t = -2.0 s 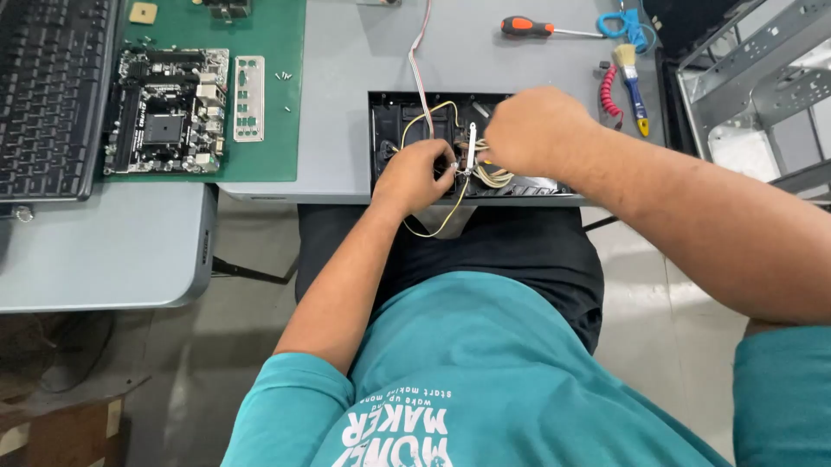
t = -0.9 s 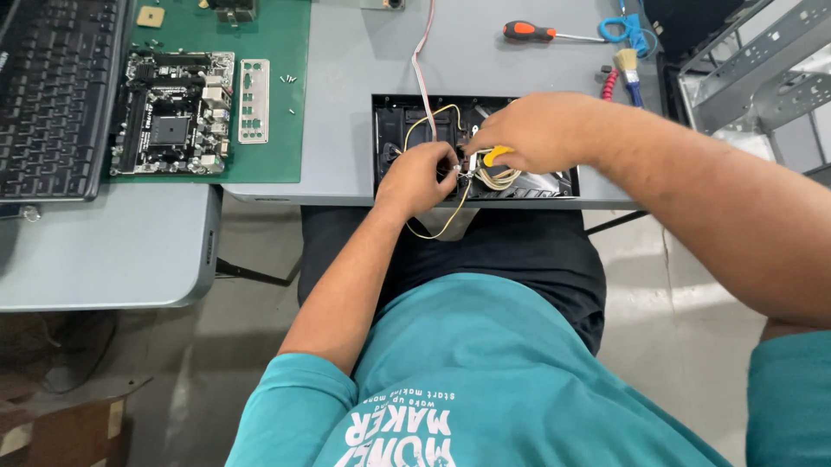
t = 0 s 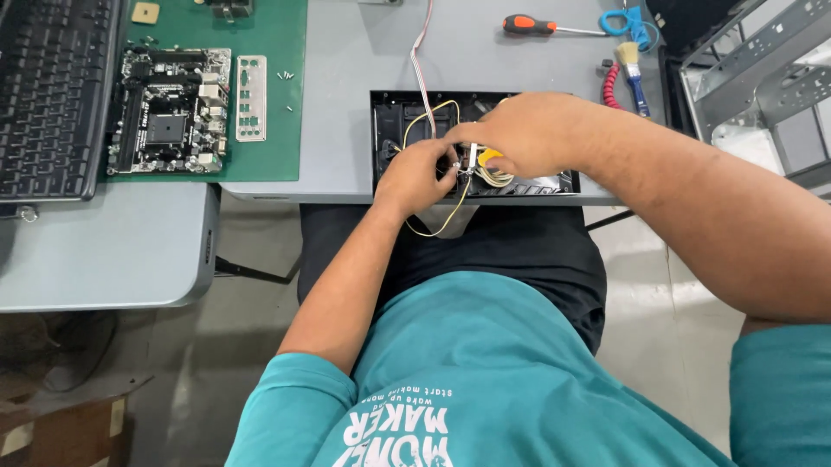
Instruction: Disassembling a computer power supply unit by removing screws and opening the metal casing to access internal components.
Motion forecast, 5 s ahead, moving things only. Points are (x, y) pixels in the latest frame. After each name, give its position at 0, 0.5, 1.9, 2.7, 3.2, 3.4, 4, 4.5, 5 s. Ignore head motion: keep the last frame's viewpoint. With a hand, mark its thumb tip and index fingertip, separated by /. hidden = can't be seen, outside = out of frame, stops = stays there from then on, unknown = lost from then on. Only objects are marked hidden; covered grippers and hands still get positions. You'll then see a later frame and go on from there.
yellow screwdriver: (488, 156) (487, 154) (542, 130) hidden hidden hidden hidden hidden hidden
narrow white bracket strip: (473, 154) (473, 154) (473, 154) (480, 134) (482, 135) (482, 135) (485, 137) (489, 136) hidden
left hand: (450, 172)/(452, 168) (453, 170)/(451, 165) (454, 169)/(452, 165) (451, 173)/(450, 165) (452, 172)/(448, 165) (448, 161)/(448, 154) (285, 118)/(279, 119) (272, 103)/(267, 98) (466, 177)/(462, 158)
right hand: (490, 165)/(453, 142) (483, 146)/(483, 127) (576, 104)/(568, 114) (476, 173)/(476, 165) (474, 170)/(472, 169) (473, 169)/(469, 166) (472, 168)/(468, 163) (474, 172)/(467, 162) (482, 166)/(481, 157)

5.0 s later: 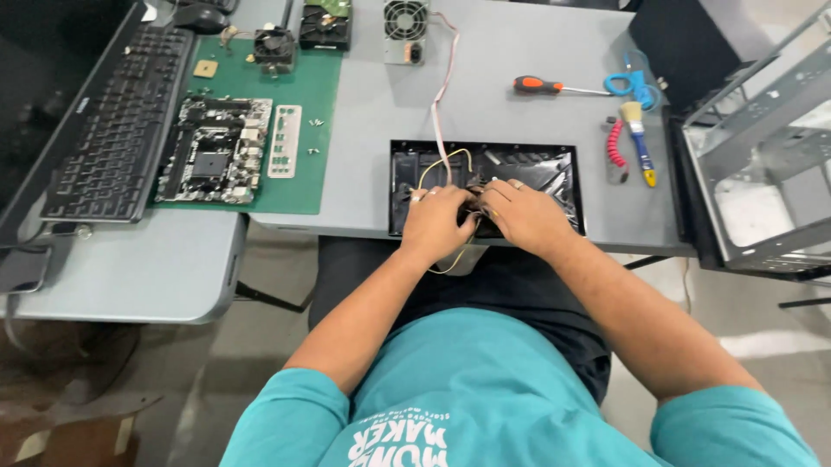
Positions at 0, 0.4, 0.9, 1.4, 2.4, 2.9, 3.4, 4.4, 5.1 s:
black plastic front panel: (486, 182) (486, 182) (486, 182) (486, 182) (486, 182) (486, 182) (486, 182) (482, 194) (478, 200)
yellow screwdriver: hidden (529, 182) hidden hidden hidden (321, 124) (494, 155) (586, 206) (586, 207)
narrow white bracket strip: hidden hidden hidden hidden (317, 190) hidden hidden (304, 173) (304, 173)
left hand: (475, 219)/(472, 201) (497, 191)/(499, 179) (429, 212)/(420, 218) (337, 221)/(343, 235) (311, 193)/(324, 203) (299, 180)/(298, 183) (313, 159)/(309, 174) (422, 185)/(423, 172) (508, 191)/(496, 186)
right hand: (490, 209)/(490, 201) (508, 176)/(509, 169) (439, 201)/(444, 197) (365, 209)/(353, 206) (342, 160)/(346, 150) (312, 124)/(326, 128) (467, 162)/(468, 168) (570, 199)/(583, 197) (575, 201)/(581, 199)

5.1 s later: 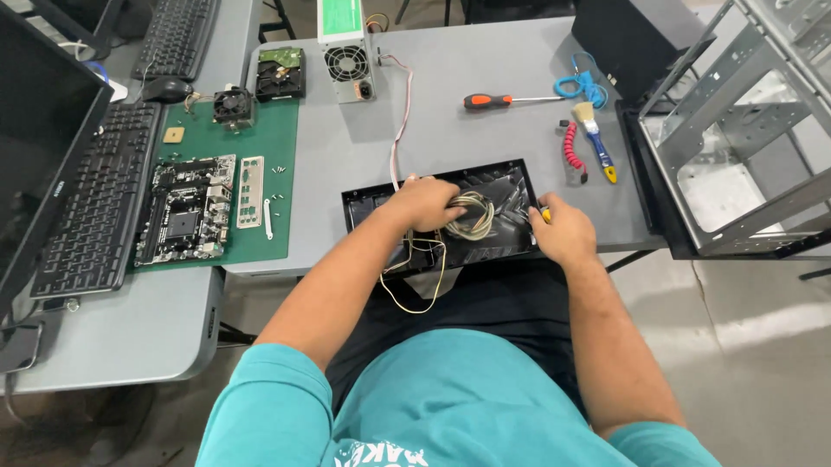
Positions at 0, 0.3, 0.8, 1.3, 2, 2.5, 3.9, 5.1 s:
black plastic front panel: (444, 221) (443, 222) (443, 220) (445, 218) (450, 222) (452, 223) (453, 220) (466, 151)
yellow screwdriver: (545, 214) (546, 216) (547, 215) (547, 215) (551, 216) (548, 218) (550, 223) (585, 195)
coiled cable bundle with port board: (467, 215) (470, 225) (469, 219) (467, 156) (524, 137) stops
left hand: (462, 210)/(453, 206) (475, 213)/(465, 209) (476, 212)/(461, 208) (461, 149)/(464, 159) (483, 128)/(478, 131) (370, 241)/(371, 232) (423, 247)/(427, 241) (313, 307)/(326, 297)
right hand: (531, 210)/(540, 206) (534, 211)/(541, 207) (535, 213)/(542, 207) (534, 211)/(542, 205) (542, 215)/(548, 210) (538, 214)/(548, 208) (539, 217)/(546, 215) (570, 185)/(572, 185)

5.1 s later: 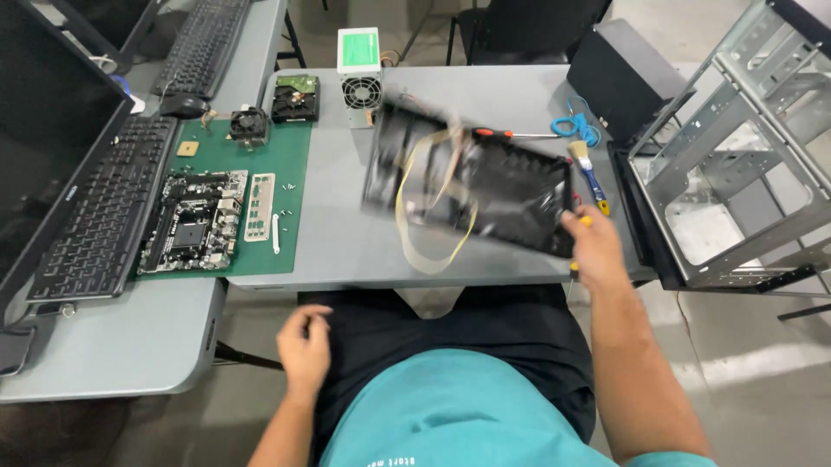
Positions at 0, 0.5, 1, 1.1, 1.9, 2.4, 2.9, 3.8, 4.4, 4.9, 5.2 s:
black plastic front panel: (470, 179) (592, 62) (557, 104) (551, 103) (537, 91) stops
yellow screwdriver: (583, 223) (577, 195) (534, 193) (534, 195) (580, 222) (604, 178) (570, 182) stops
orange and black screwdriver: (505, 134) (505, 134) (505, 134) (505, 134) (505, 134) (505, 134) (505, 134) (496, 199) (479, 215) stops
gray power supply unit: (361, 75) (361, 75) (361, 75) (361, 75) (361, 75) (361, 75) (361, 75) (361, 75) (357, 74) (360, 101) (358, 126)
left hand: (316, 321)/(331, 312) (352, 322)/(363, 319) (345, 323)/(358, 321) (344, 323)/(357, 321) (372, 261)/(383, 257) (392, 230)/(399, 232) (389, 214)/(397, 216) (369, 152)/(357, 145) (380, 102)/(330, 86) (378, 135)/(325, 111) (377, 162)/(324, 138)
right hand: (567, 214)/(569, 215) (604, 150)/(607, 149) (574, 148)/(562, 150) (571, 142)/(561, 154) (610, 194)/(599, 200) (616, 177)/(631, 181) (559, 170)/(553, 167) (499, 212)/(511, 202) (485, 224)/(491, 210) (518, 177)/(537, 171) (512, 177)/(519, 177)

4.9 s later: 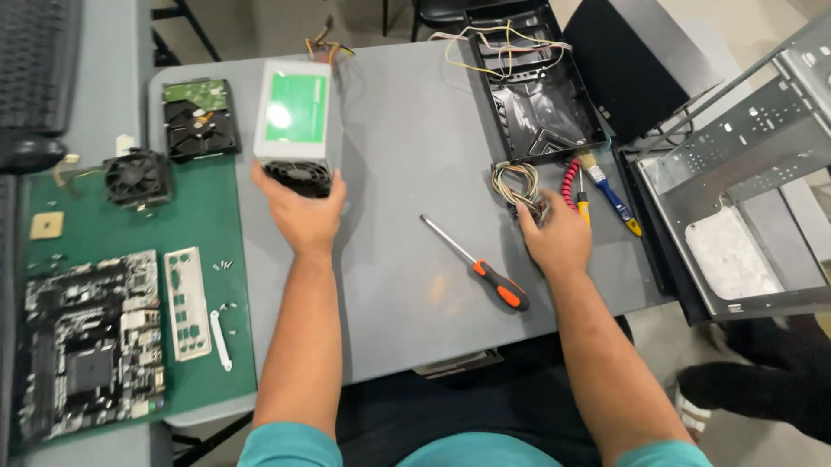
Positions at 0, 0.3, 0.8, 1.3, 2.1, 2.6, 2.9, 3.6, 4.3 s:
coiled cable bundle with port board: (518, 189) (510, 196) (520, 121) stops
orange and black screwdriver: (482, 269) (482, 269) (482, 269) (487, 271) (531, 243) (522, 249) (523, 259) (632, 313) (559, 347)
gray power supply unit: (299, 126) (305, 168) (313, 201) (353, 251) (356, 284) (394, 327) (442, 318) (436, 304) (436, 304)
left hand: (334, 174)/(252, 157) (342, 218)/(261, 203) (351, 253)/(273, 236) (381, 311)/(303, 285) (385, 344)/(301, 317) (396, 352)/(361, 350) (454, 365)/(462, 365) (509, 349)/(523, 302) (497, 357)/(518, 326)
right hand: (521, 208)/(541, 196) (516, 213)/(524, 211) (525, 200)/(533, 192) (501, 294)/(504, 276) (541, 270)/(533, 266) (545, 270)/(542, 259) (566, 266)/(558, 257) (717, 298)/(685, 285) (571, 386)/(572, 339)

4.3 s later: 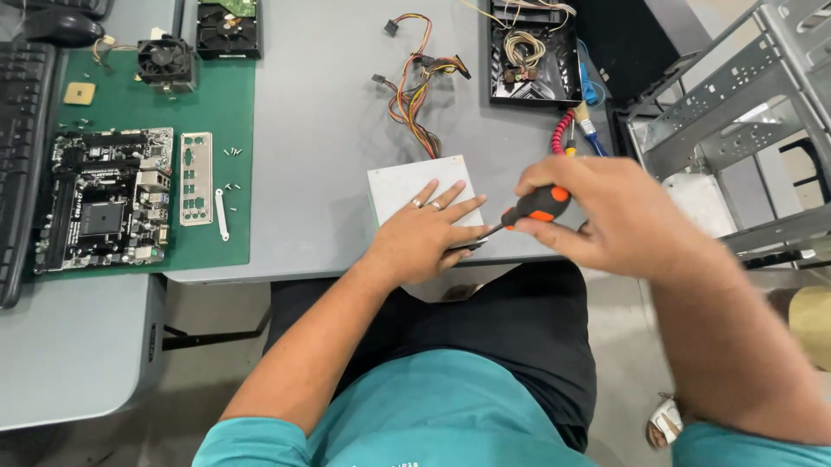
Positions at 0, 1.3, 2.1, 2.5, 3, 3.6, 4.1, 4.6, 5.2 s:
left hand: (470, 253)/(493, 228) (465, 250)/(479, 242) (466, 249)/(470, 246) stops
right hand: (523, 231)/(529, 194) (536, 226)/(540, 180) (525, 212)/(524, 154) (506, 207)/(519, 151) (555, 234)/(511, 186) (542, 216)/(516, 169) (548, 239)/(532, 181) (520, 213)/(542, 169) (526, 222)/(528, 186)

